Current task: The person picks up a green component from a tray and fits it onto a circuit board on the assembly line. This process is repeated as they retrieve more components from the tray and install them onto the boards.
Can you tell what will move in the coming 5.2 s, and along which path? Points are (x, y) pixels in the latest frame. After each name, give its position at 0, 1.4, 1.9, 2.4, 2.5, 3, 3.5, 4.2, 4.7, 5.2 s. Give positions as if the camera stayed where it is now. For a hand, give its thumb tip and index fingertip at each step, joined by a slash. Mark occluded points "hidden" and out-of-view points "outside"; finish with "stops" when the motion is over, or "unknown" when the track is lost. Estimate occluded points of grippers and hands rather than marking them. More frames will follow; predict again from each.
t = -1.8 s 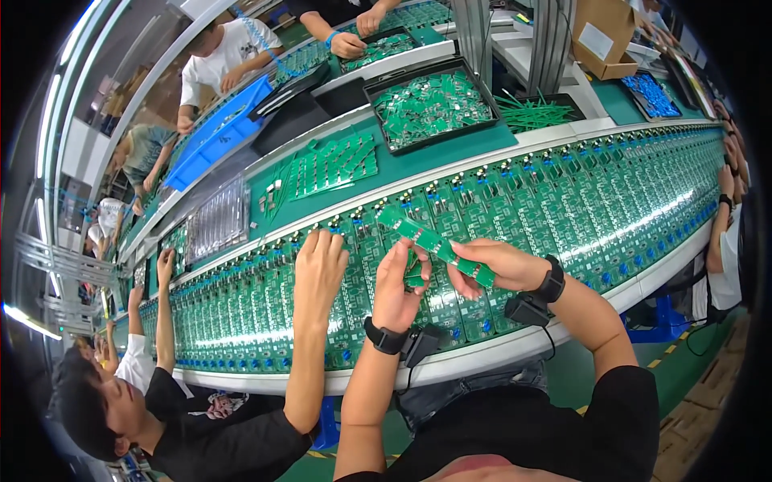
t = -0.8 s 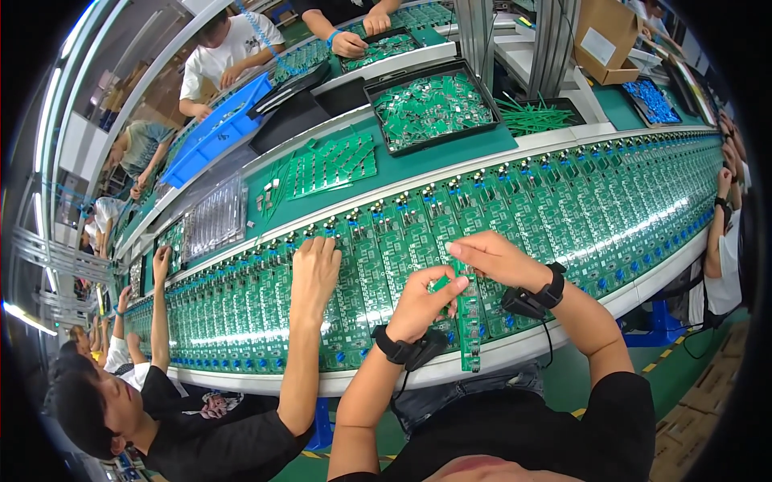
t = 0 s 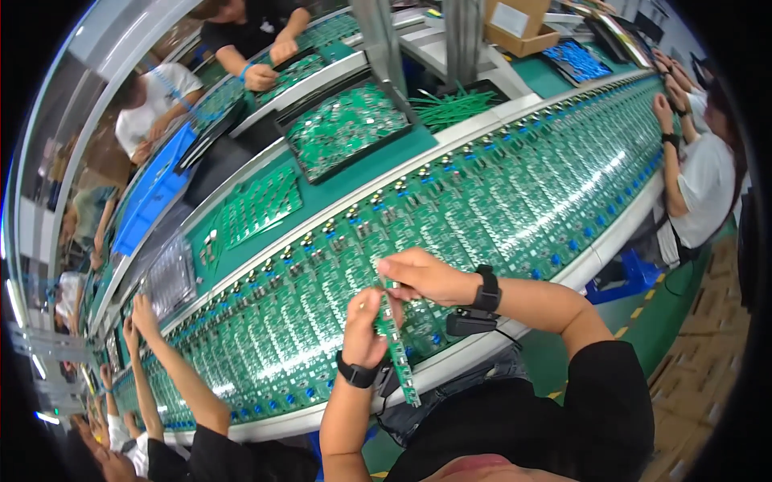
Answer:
long green circuit board strip: (394, 341) (395, 318) (388, 305) (388, 297) (399, 290) (404, 283) (392, 266) (384, 255) (391, 235) (395, 240)
left hand: (375, 289)/(398, 296) (376, 290)/(399, 301) (369, 280)/(389, 290) (368, 284)/(388, 296) (380, 284)/(398, 293) (400, 288)/(428, 291) (394, 280)/(412, 288) (389, 278)/(411, 281) (392, 274)/(409, 282) (391, 275)/(415, 286)
right hand: (382, 256)/(393, 287) (390, 258)/(400, 289) (394, 260)/(405, 292) (390, 287)/(407, 306) (394, 267)/(413, 292) (405, 249)/(408, 277) (399, 269)/(406, 285) (404, 253)/(407, 272) (398, 266)/(404, 280) (401, 256)/(406, 274)

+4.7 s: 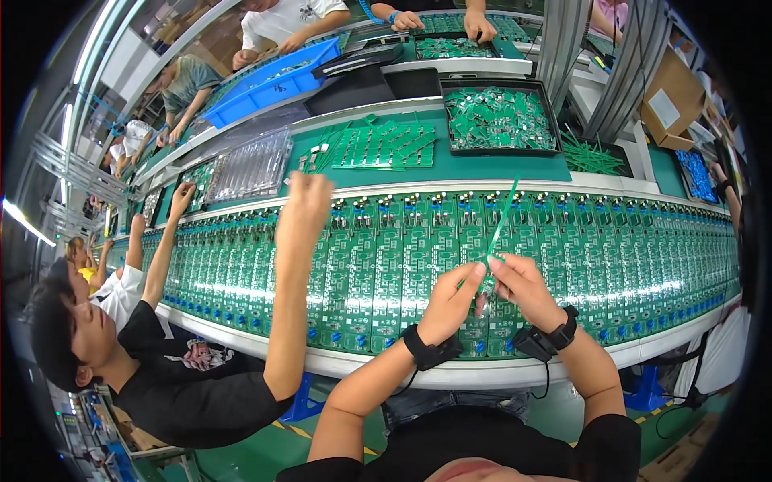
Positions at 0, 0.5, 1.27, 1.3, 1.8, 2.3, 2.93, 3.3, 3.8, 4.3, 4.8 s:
long green circuit board strip: (497, 235) (500, 241) (467, 217) (467, 217) (462, 240) (460, 233) (441, 252) (447, 269) (449, 285) (454, 304) (454, 312)
handful of small green boards: hidden (472, 308) (465, 292) (464, 292) (460, 281) (457, 282) (460, 293) (467, 303) (468, 304) (470, 313) (470, 320)
left hand: (481, 267)/(489, 282) (482, 269)/(495, 288) (476, 264)/(476, 288) (475, 264)/(475, 288) (482, 269)/(481, 289) (477, 267)/(478, 284) (451, 258)/(463, 280) (463, 268)/(468, 290) (469, 272)/(470, 296) (477, 281)/(476, 304) (478, 289)/(476, 312)
right hand: (490, 264)/(486, 279) (498, 256)/(492, 274) (481, 280)/(482, 296) (483, 280)/(485, 296) (486, 277)/(484, 301) (482, 286)/(486, 308) (457, 316)/(477, 320) (452, 330)/(472, 333) (451, 338)/(467, 337) (452, 347)/(470, 346) (451, 355)/(471, 351)

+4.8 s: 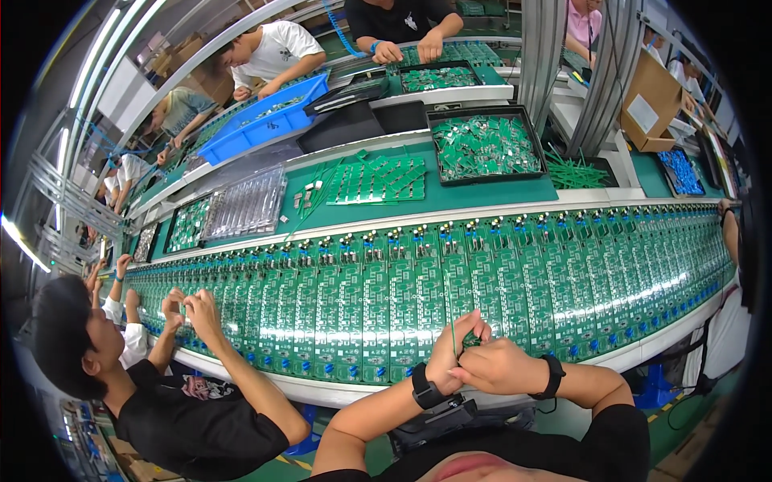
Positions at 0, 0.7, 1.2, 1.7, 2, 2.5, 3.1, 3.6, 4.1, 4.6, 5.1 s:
long green circuit board strip: (455, 335) (522, 243) (515, 95) (519, 93) (552, 162) (527, 355) (500, 350) (502, 377) (503, 405) (512, 404) (539, 374)
handful of small green boards: (470, 341) (452, 326) hidden hidden hidden hidden hidden hidden hidden hidden hidden
left hand: (475, 311)/(475, 333) (450, 284)/(453, 304) (462, 126)/(467, 138) (477, 126)/(482, 130) (512, 197)/(513, 207) (499, 303)/(484, 312) (464, 289)/(478, 304) (471, 311)/(503, 354) (484, 316)/(498, 361) (475, 312)/(508, 344) (504, 332)/(493, 317)
right hand: (455, 375)/(473, 370) (516, 315)/(527, 330) (508, 128)/(512, 137) (504, 125)/(502, 130) (524, 192)/(508, 186) (524, 306)/(527, 303) (485, 322)/(493, 328) (474, 383)/(489, 380) (473, 388)/(489, 384) (477, 373)/(490, 371) (510, 295)/(516, 329)

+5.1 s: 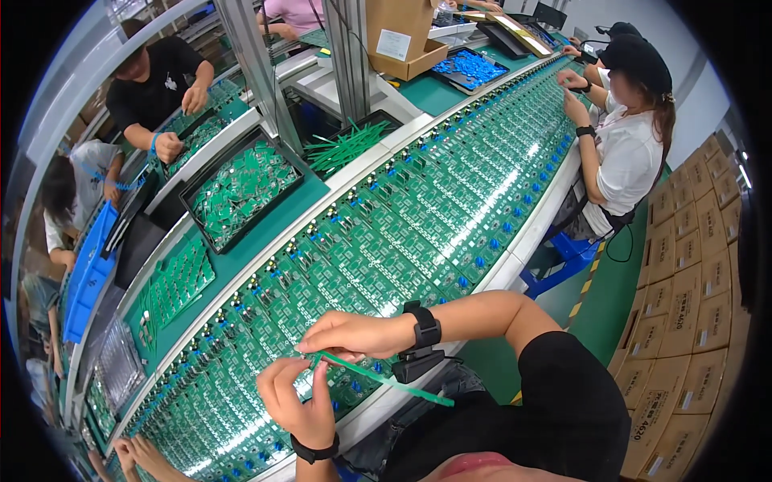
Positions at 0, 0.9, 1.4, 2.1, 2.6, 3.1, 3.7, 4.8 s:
long green circuit board strip: (384, 380) (266, 320) (278, 328) (376, 390) (380, 377) (404, 411) hidden hidden
left hand: (321, 367)/(297, 365) (311, 366)/(293, 368) (324, 375)/(311, 372) (318, 385)/(313, 395) (310, 364)/(320, 373) (283, 374)/(335, 357) (319, 384)/(376, 395) (343, 384)/(399, 386)
right hand: (299, 337)/(331, 357) (304, 348)/(332, 363) (311, 355)/(341, 371) (329, 380)/(339, 378) (319, 362)/(337, 369) (337, 409)/(351, 396) (374, 434)/(387, 423) (389, 434)/(401, 426)

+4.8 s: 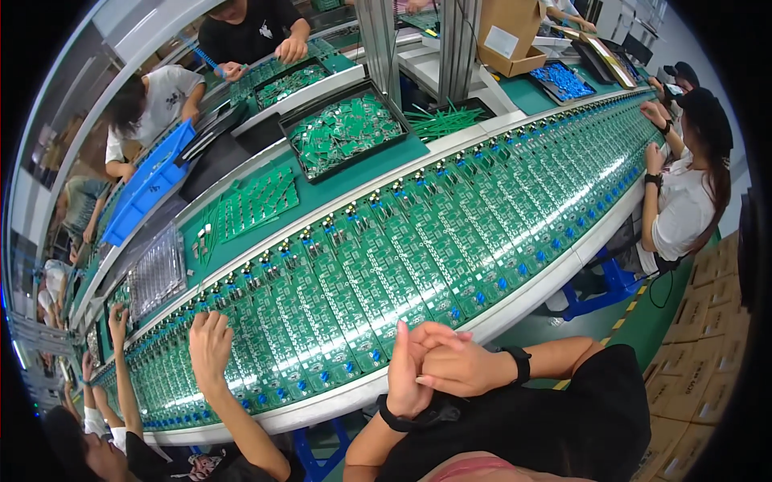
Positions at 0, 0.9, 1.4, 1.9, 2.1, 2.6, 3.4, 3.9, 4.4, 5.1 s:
long green circuit board strip: hidden (451, 341) (427, 281) (374, 164) (358, 163) (375, 164) stops
small green component: hidden hidden hidden hidden hidden (357, 130) (530, 155) (517, 146) (512, 144) hidden
left hand: (399, 323)/(450, 338) (426, 325)/(421, 302) (372, 295)/(357, 277) (374, 310)/(387, 307) (377, 319)/(390, 318) (381, 325)/(392, 323) (425, 304)/(435, 307) (444, 300)/(454, 305) (443, 305)/(453, 310) (419, 288)/(431, 295)
right hand: (424, 385)/(436, 380) (435, 318)/(427, 329) (476, 280)/(471, 284) (409, 148)/(417, 152) (387, 143)/(392, 139) (362, 136)/(357, 126) (534, 154)/(532, 150) (521, 148)/(520, 143) (519, 146)/(516, 142) (398, 121)/(393, 117)

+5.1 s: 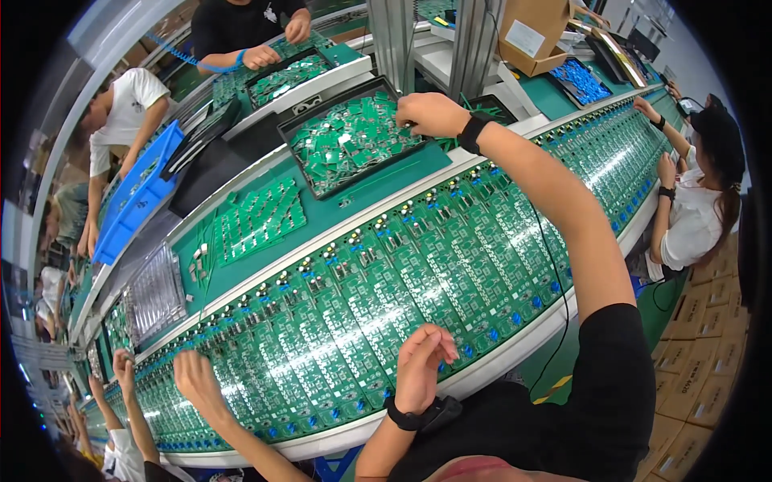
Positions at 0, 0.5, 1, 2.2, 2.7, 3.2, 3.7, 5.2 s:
small green component: hidden (396, 124) (398, 120) (526, 156) (519, 157) (512, 144) hidden hidden
small green component: hidden hidden hidden hidden hidden hidden (400, 127) (544, 132)
left hand: (435, 333)/(447, 340) (438, 327)/(449, 332) (436, 323)/(450, 327) (445, 325)/(458, 333) (448, 326)/(460, 333) (451, 326)/(463, 333) (451, 324)/(464, 330) (457, 322)/(468, 331)
right hand: (410, 127)/(404, 122) (407, 125)/(401, 120) (411, 121)/(404, 115) (540, 165)/(530, 151) (534, 163)/(521, 155) (520, 150)/(515, 140) (408, 130)/(402, 122) (542, 130)/(541, 126)

